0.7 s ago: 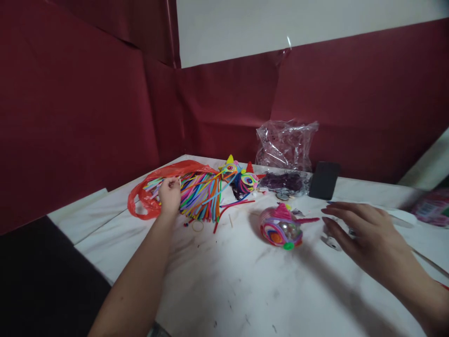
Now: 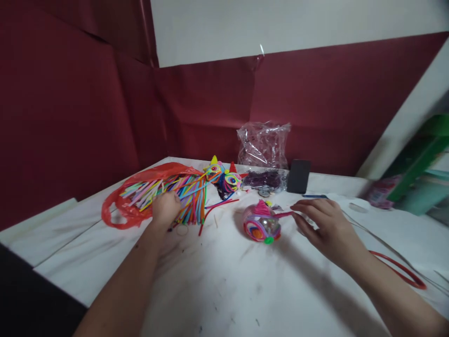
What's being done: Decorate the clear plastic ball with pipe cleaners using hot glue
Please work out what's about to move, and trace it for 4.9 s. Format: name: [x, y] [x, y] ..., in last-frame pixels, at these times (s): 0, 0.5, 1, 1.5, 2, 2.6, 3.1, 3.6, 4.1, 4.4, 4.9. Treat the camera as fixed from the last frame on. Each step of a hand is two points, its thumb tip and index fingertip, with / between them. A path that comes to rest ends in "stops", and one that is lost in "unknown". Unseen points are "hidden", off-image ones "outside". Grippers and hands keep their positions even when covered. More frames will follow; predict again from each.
left hand: [175, 198]/[177, 202] [179, 212]/[175, 216] [143, 188]/[144, 184] [163, 197]/[166, 197] [176, 206]/[175, 210] [185, 208]/[180, 204] [182, 215]/[179, 209] [179, 207]/[179, 205] [189, 211]/[196, 205] [187, 208]/[189, 214] [184, 206]/[188, 204]
right hand: [295, 215]/[289, 212] [291, 216]/[286, 213] [288, 219]/[285, 215] [286, 220]/[282, 216] [285, 223]/[281, 219] [283, 226]/[279, 219] [283, 226]/[278, 220] [283, 226]/[277, 220] [278, 230]/[272, 225] [274, 233]/[267, 228] [274, 233]/[266, 228]

